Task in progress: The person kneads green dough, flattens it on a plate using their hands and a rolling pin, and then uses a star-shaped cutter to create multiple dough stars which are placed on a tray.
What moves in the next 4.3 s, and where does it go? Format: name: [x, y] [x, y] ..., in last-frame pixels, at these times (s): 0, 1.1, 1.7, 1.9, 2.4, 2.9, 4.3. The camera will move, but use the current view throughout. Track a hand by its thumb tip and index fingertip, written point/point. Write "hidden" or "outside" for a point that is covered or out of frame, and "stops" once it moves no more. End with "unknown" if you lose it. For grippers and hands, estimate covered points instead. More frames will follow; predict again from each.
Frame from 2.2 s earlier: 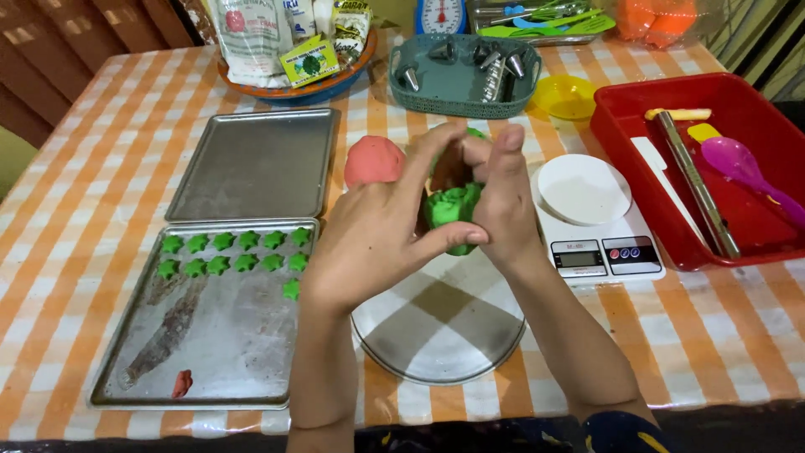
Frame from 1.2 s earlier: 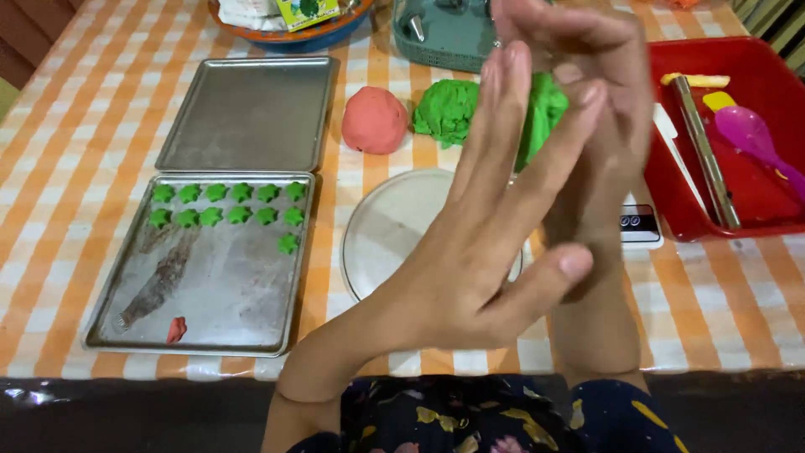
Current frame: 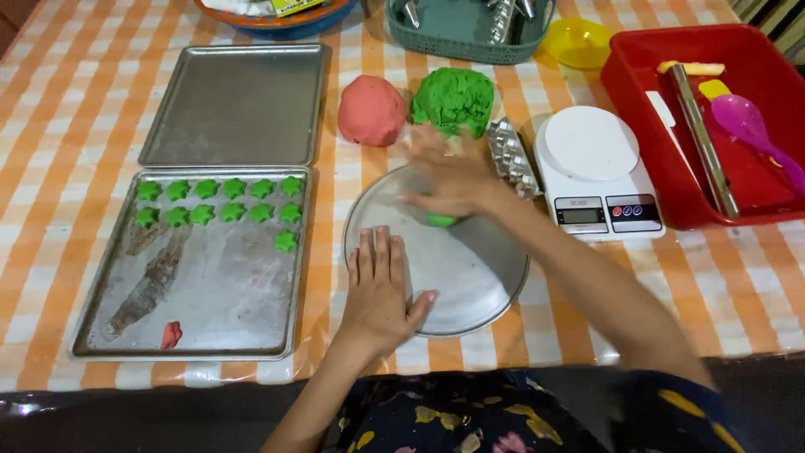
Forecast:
small piece of green dough: [441, 216] hidden hidden hidden hidden [438, 218] [436, 256]
right hand: [387, 203]/[396, 158] [387, 288]/[376, 223] [345, 256]/[338, 198] [402, 259]/[387, 208] [356, 244]/[350, 192] [407, 202]/[403, 170] [428, 250]/[407, 213]

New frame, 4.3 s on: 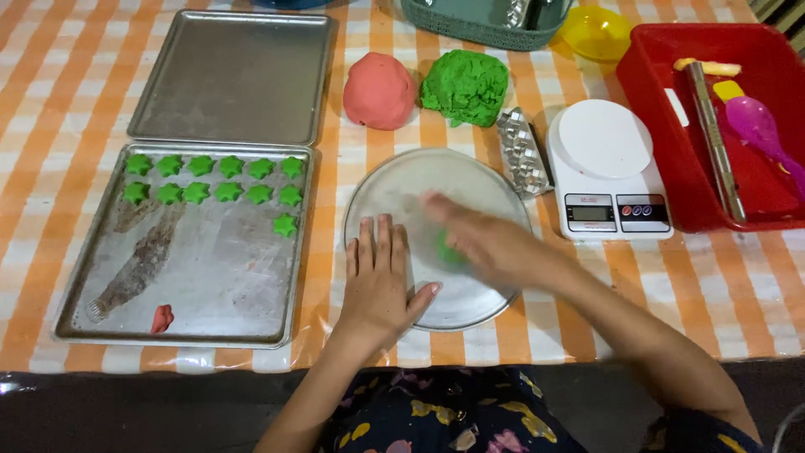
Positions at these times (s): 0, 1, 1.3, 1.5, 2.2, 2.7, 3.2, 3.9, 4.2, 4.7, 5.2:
small piece of green dough: [450, 248] [431, 233] [454, 225] [469, 221] [473, 210] [460, 196] [447, 183] [452, 189] [445, 207] [432, 239] [449, 214]
right hand: [442, 241]/[421, 202] [376, 200]/[363, 155] [413, 269]/[402, 210] [442, 200]/[448, 134] [450, 219]/[449, 166] [358, 237]/[357, 178] [399, 138]/[398, 104] [409, 164]/[407, 141] [358, 242]/[347, 192] [392, 228]/[380, 186] [415, 183]/[408, 159]

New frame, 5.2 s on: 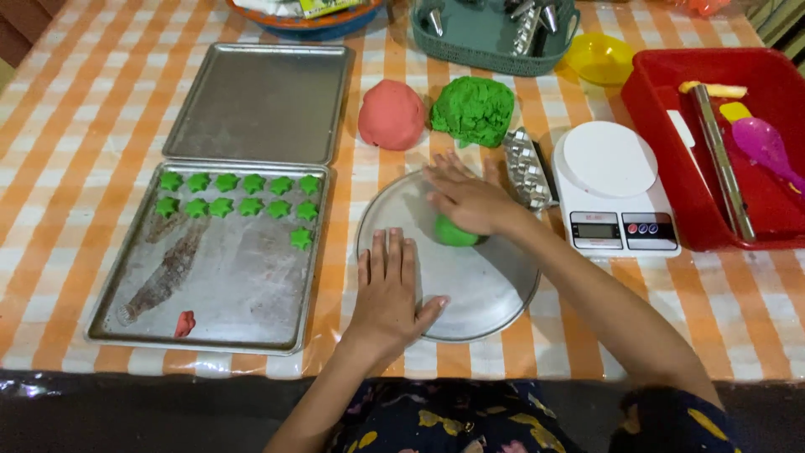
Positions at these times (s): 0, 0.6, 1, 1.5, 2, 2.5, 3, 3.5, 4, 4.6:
small piece of green dough: [455, 229] [470, 240] [464, 231] [457, 220] [455, 224] [452, 227] [448, 232] [448, 231] [445, 238] [445, 238]
right hand: [423, 200]/[417, 177] [463, 213]/[453, 176] [381, 232]/[373, 195] [420, 193]/[419, 150] [433, 231]/[426, 191] [385, 231]/[381, 193] [404, 186]/[395, 176] [449, 251]/[433, 220] [444, 213]/[441, 208] [499, 176]/[495, 140]

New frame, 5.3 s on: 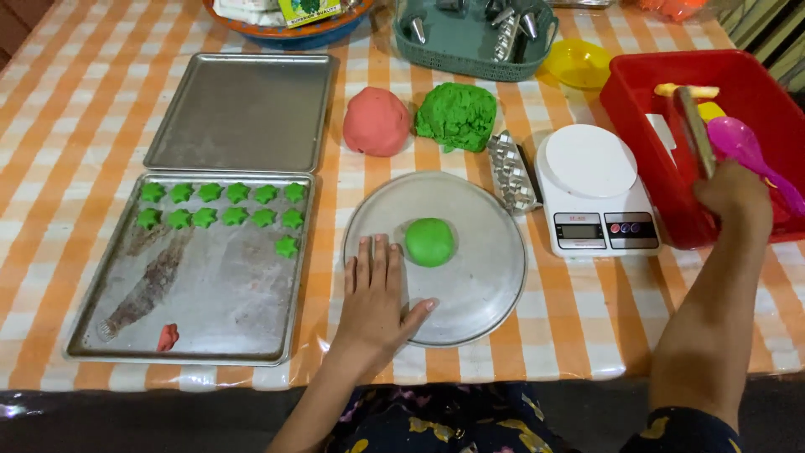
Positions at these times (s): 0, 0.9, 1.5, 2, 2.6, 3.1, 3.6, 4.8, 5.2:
steel rolling pin: [706, 155] [441, 214] [446, 227] [441, 235] [441, 237] [444, 249] [446, 252] [442, 231] [441, 209]
left hand: [433, 299]/[396, 243] [394, 227]/[390, 201] [381, 246]/[384, 231] [391, 255]/[383, 242] [397, 251]/[394, 236] [392, 266]/[385, 261] [390, 276]/[385, 257] [409, 197]/[392, 166] [399, 163]/[382, 148]
right hand: [710, 185]/[706, 192] [480, 231]/[477, 211] [485, 233]/[466, 214] [484, 242]/[477, 227] [480, 246]/[472, 229] [485, 258]/[479, 246] [490, 252]/[482, 252] [438, 205]/[444, 171] [442, 171]/[445, 146]

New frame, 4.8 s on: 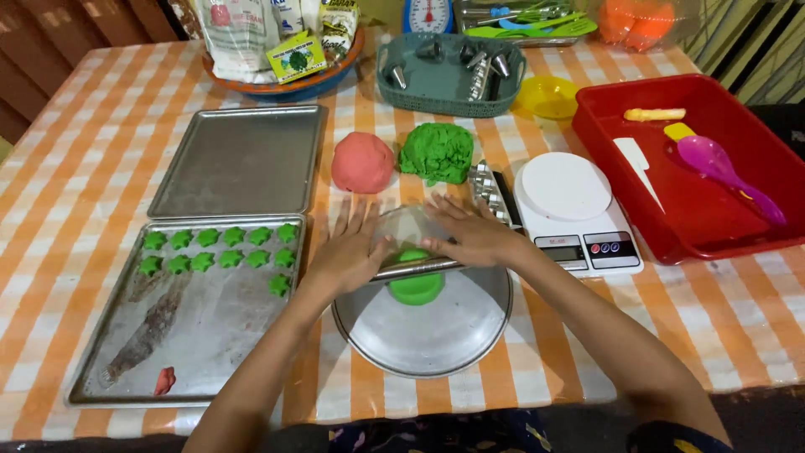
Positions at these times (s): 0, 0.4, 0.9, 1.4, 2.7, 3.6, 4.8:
steel rolling pin: [421, 266] [420, 244] [424, 266] [427, 280] [424, 261] [420, 228] [419, 224]
left hand: [391, 234]/[376, 206] [380, 203]/[366, 189] [393, 246]/[381, 230] [400, 276]/[390, 249] [401, 243]/[396, 222] [382, 191]/[375, 214] [389, 190]/[382, 195]
right hand: [419, 241]/[425, 207] [422, 207]/[425, 184] [428, 257]/[432, 227] [437, 289]/[436, 243] [434, 241]/[435, 198] [424, 188]/[433, 158] [422, 183]/[428, 164]

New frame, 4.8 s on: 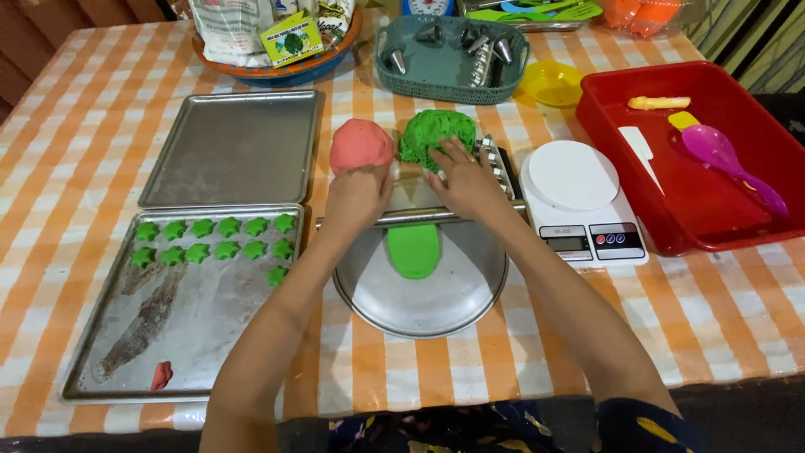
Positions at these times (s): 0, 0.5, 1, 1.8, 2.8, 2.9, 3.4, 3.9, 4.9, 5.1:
steel rolling pin: [421, 214] [423, 233] [429, 255] [423, 229] [420, 213] [420, 216] [424, 234] [426, 248] [438, 293] [436, 307]
left hand: [390, 178]/[383, 184] [393, 215]/[387, 198] [403, 265]/[391, 226] [407, 211]/[393, 182] [383, 173]/[376, 149] [386, 179]/[377, 158] [396, 218]/[384, 199] [399, 257]/[380, 221] [408, 240]/[413, 225] [409, 224]/[419, 212]
right hand: [425, 172]/[430, 151] [427, 211]/[432, 192] [446, 265]/[444, 226] [422, 204]/[423, 171] [422, 161]/[427, 144] [422, 167]/[428, 151] [423, 205]/[429, 189] [433, 243]/[448, 209] [471, 283]/[461, 278] [464, 290]/[457, 288]

